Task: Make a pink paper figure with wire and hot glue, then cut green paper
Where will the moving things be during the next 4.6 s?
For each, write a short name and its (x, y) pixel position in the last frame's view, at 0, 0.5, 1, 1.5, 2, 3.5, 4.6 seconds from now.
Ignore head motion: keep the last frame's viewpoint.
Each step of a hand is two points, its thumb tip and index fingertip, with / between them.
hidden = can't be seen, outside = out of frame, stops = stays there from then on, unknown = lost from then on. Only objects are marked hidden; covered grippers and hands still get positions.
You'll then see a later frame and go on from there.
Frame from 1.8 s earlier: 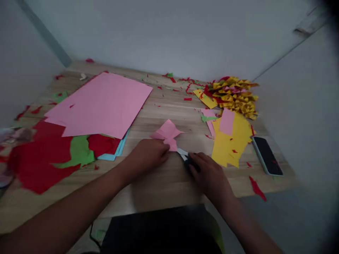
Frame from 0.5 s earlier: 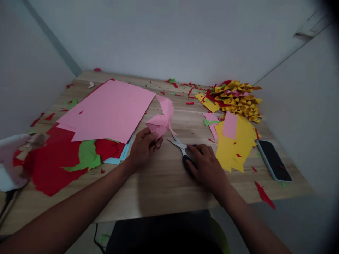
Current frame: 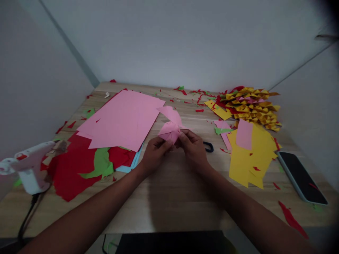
folded pink paper figure: (172, 126) (173, 130) (174, 133) (172, 134) (173, 131) (179, 136) (179, 134)
left hand: (175, 140)/(171, 151) (170, 134)/(170, 138) (173, 138)/(170, 136) (174, 138)/(173, 143) (175, 140)/(174, 141) (179, 144)/(174, 149) (176, 138)/(174, 148)
right hand: (178, 134)/(174, 136) (177, 141)/(177, 141) (176, 141)/(176, 140) (176, 142)/(176, 144) (178, 139)/(177, 141) (180, 140)/(182, 143) (180, 140)/(182, 144)

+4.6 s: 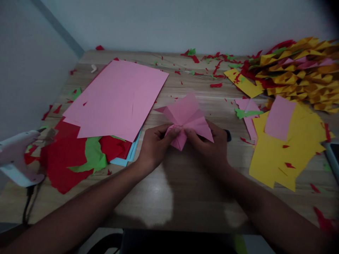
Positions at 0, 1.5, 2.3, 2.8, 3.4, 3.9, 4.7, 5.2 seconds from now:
folded pink paper figure: (185, 121) (190, 116) (192, 118) (183, 119) (183, 116) (185, 114) (186, 118) (181, 133)
left hand: (181, 127)/(177, 140) (156, 112)/(155, 129) (155, 112)/(155, 131) (176, 127)/(170, 125) (157, 113)/(159, 123) (159, 114)/(159, 120) (176, 128)/(182, 136) (166, 119)/(167, 110)
right hand: (187, 130)/(189, 135) (191, 125)/(195, 137) (192, 129)/(193, 141) (186, 129)/(189, 137) (184, 130)/(184, 135) (186, 128)/(186, 134) (185, 131)/(186, 135) (217, 116)/(216, 111)

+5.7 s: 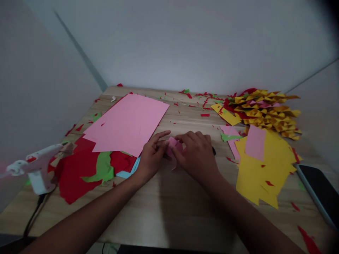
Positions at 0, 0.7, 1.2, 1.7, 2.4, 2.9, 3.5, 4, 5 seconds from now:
folded pink paper figure: (174, 146) (169, 144) (170, 143) (168, 148) (168, 151) (169, 151) (167, 151) (172, 153) (173, 151)
left hand: (171, 141)/(170, 132) (166, 138)/(164, 129) (162, 133)/(164, 128) (160, 131)/(160, 138) (166, 138)/(166, 129) (165, 135)/(166, 130) (162, 133)/(162, 134) (166, 136)/(165, 137) (164, 135)/(162, 139)
right hand: (174, 145)/(176, 142) (171, 134)/(165, 127) (168, 133)/(162, 128) (168, 137)/(168, 134) (170, 135)/(167, 129) (168, 138)/(165, 132) (165, 138)/(159, 135) (169, 139)/(165, 139) (169, 136)/(167, 136)

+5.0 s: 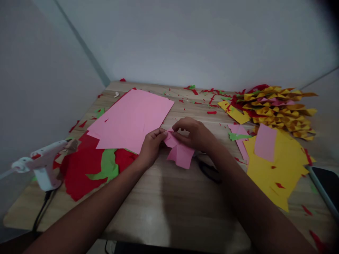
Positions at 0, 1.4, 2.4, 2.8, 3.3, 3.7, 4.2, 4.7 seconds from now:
left hand: (170, 133)/(167, 137) (169, 131)/(168, 126) (172, 133)/(172, 139) (170, 131)/(170, 140) (173, 133)/(169, 141) (171, 133)/(168, 138) (171, 134)/(169, 139) (176, 138)/(170, 143)

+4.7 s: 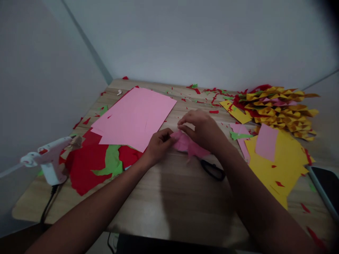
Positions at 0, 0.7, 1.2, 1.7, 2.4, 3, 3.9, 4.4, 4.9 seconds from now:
folded pink paper figure: (186, 145) (179, 122) (181, 124) (175, 130) (175, 133) (175, 134) (172, 133) stops
left hand: (180, 136)/(173, 140) (182, 138)/(183, 134) (187, 144)/(185, 138) (186, 144)/(186, 142) (188, 146)/(186, 149) (186, 147)/(185, 152) (182, 139)/(182, 138) (184, 142)/(180, 143) (183, 142)/(180, 139)
right hand: (181, 126)/(181, 128) (186, 142)/(186, 134) (188, 143)/(187, 139) (189, 143)/(187, 141) (189, 143)/(187, 141) (192, 145)/(188, 140) (185, 146)/(184, 141) stops

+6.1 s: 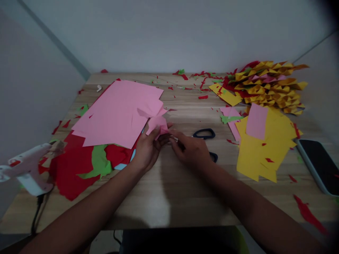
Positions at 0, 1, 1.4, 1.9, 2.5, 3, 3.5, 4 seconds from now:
folded pink paper figure: (156, 119) (164, 117) (163, 117) (165, 117) (163, 114) (161, 118) stops
left hand: (161, 127)/(165, 125) (171, 133)/(169, 130) (172, 134)/(169, 131) (175, 138)/(172, 135) (170, 133)/(166, 129) (171, 133)/(168, 131) stops
right hand: (173, 141)/(168, 132) (175, 136)/(175, 134) (176, 135)/(175, 134) (177, 136)/(175, 136) (173, 136)/(174, 131) (176, 136)/(174, 133) (177, 136)/(176, 135) (176, 136)/(174, 131)

